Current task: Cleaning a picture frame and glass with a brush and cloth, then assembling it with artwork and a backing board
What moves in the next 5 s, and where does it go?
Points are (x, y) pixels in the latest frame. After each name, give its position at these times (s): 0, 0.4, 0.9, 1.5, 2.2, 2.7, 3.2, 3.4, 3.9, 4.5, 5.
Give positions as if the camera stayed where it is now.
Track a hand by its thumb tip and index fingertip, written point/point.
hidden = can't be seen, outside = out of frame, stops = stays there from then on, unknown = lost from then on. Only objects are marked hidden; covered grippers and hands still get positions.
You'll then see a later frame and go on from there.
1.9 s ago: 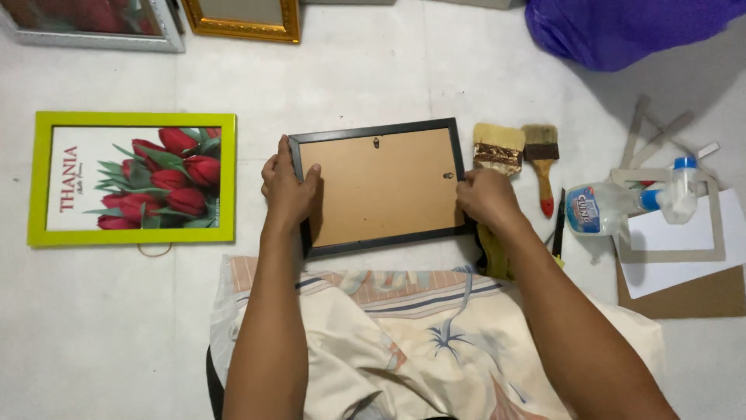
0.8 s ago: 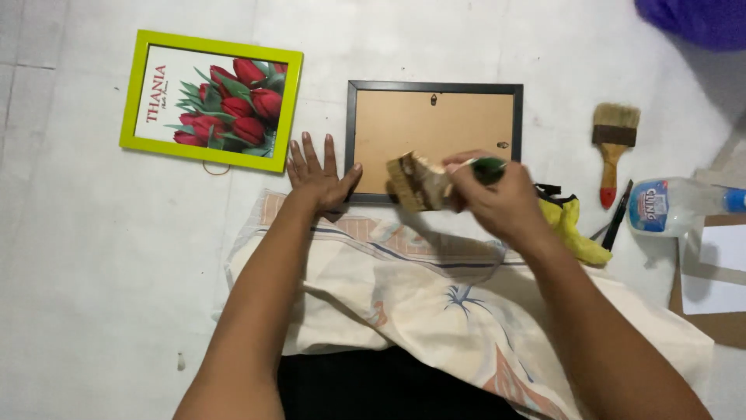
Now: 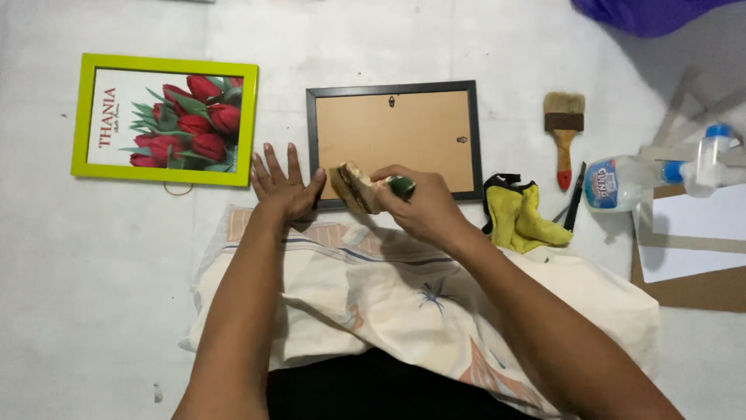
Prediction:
wide brush with green handle: (367, 187) (488, 147) (491, 146) (410, 165) (328, 95) (485, 67) (487, 74) (482, 127) (347, 163) (477, 127) (386, 132)
left hand: (324, 166)/(290, 145) (328, 167)/(290, 145) (341, 193)/(288, 141) (342, 196)/(289, 142) (341, 194)/(290, 142) (346, 192)/(294, 139) (345, 192)/(293, 139) (346, 192)/(292, 139) (346, 203)/(291, 140) stops
right hand: (381, 191)/(372, 179) (488, 146)/(489, 150) (505, 137)/(504, 143) (425, 169)/(419, 158) (331, 73)/(335, 79) (494, 57)/(490, 69) (496, 71)/(494, 69) (490, 121)/(489, 120) (358, 159)/(358, 153) (489, 123)/(485, 131) (397, 124)/(396, 122)

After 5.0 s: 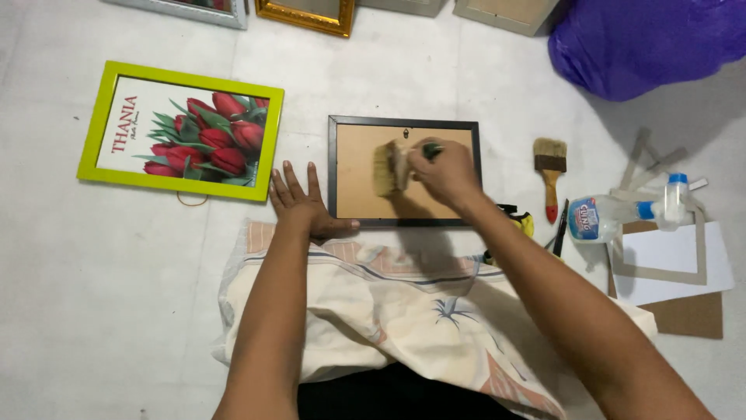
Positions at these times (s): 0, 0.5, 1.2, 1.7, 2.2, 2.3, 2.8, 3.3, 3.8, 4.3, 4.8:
wide brush with green handle: (402, 165) (406, 139) (519, 130) (506, 158) (508, 152) stops
right hand: (417, 158)/(414, 156) (416, 135)/(415, 133) (523, 141)/(522, 129) (518, 213)/(503, 177) (494, 190)/(489, 181) (489, 187)/(482, 181) (470, 178)/(471, 174) (470, 178)/(477, 183) (472, 172)/(481, 176) (466, 177)/(481, 175) (476, 156)/(479, 161)

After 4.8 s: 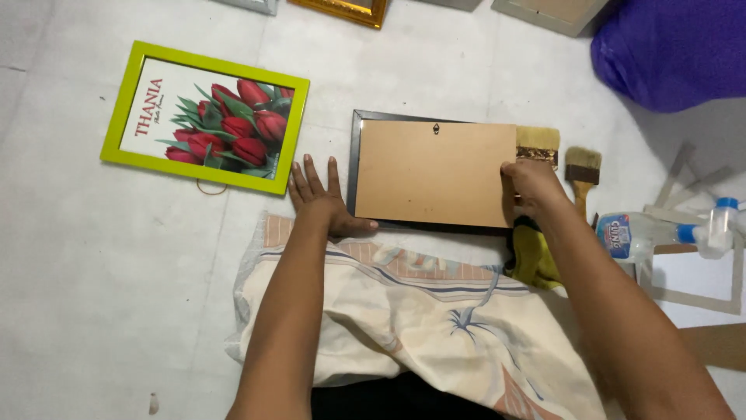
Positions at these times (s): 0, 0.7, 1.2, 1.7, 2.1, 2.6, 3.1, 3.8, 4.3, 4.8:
brown backing board: (437, 173) (489, 43) (470, 72) stops
grey paper sheet: hidden (430, 169) (430, 169) (430, 169) (430, 170) (437, 170) (466, 130) (480, 60) stops
left hand: (374, 228)/(329, 157) (375, 222)/(328, 156) (375, 222)/(328, 155) (378, 222)/(330, 154) (377, 222)/(330, 153) (379, 222)/(331, 154) (379, 222)/(332, 152) (379, 219)/(333, 152) (380, 213)/(330, 149) (341, 209)/(308, 167)
right hand: (504, 164)/(505, 168) (562, 57)/(558, 50) (538, 52)/(555, 48) (468, 203)/(481, 135) (469, 215)/(482, 137) (475, 182)/(508, 122) (544, 125)/(542, 111) (586, 45)/(610, 30) (599, 148)/(608, 138) (574, 164)/(577, 154)

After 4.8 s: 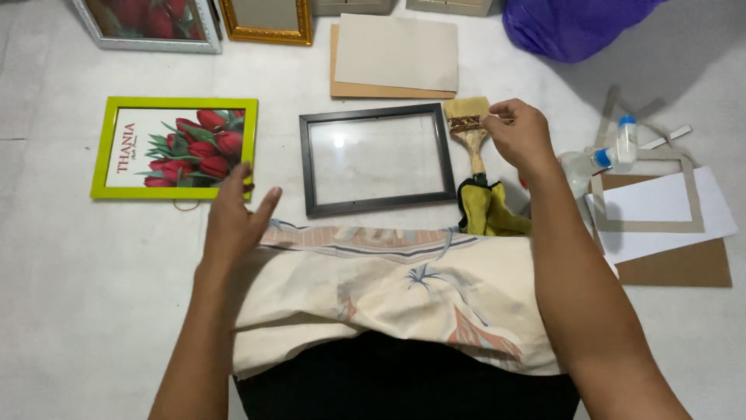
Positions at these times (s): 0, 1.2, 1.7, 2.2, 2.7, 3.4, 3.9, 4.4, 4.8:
wide brush with green handle: (470, 133) (470, 133) (470, 133) (476, 136) (471, 109) (359, 169) (355, 172) (353, 176) (373, 166)
left hand: (276, 191)/(245, 163) (342, 147)/(343, 125) (322, 123)/(312, 113) (327, 128)/(314, 120) (325, 130)/(312, 122) (322, 134)/(310, 124) (325, 135)/(312, 126) (323, 137)/(309, 129) (321, 136)/(306, 128)
right hand: (485, 122)/(491, 114) (466, 148)/(473, 142) (466, 147)/(480, 145) (469, 175)/(473, 173) (480, 127)/(477, 117) (374, 164)/(374, 158) (366, 171)/(363, 161) (362, 179)/(358, 172) (389, 163)/(383, 157)

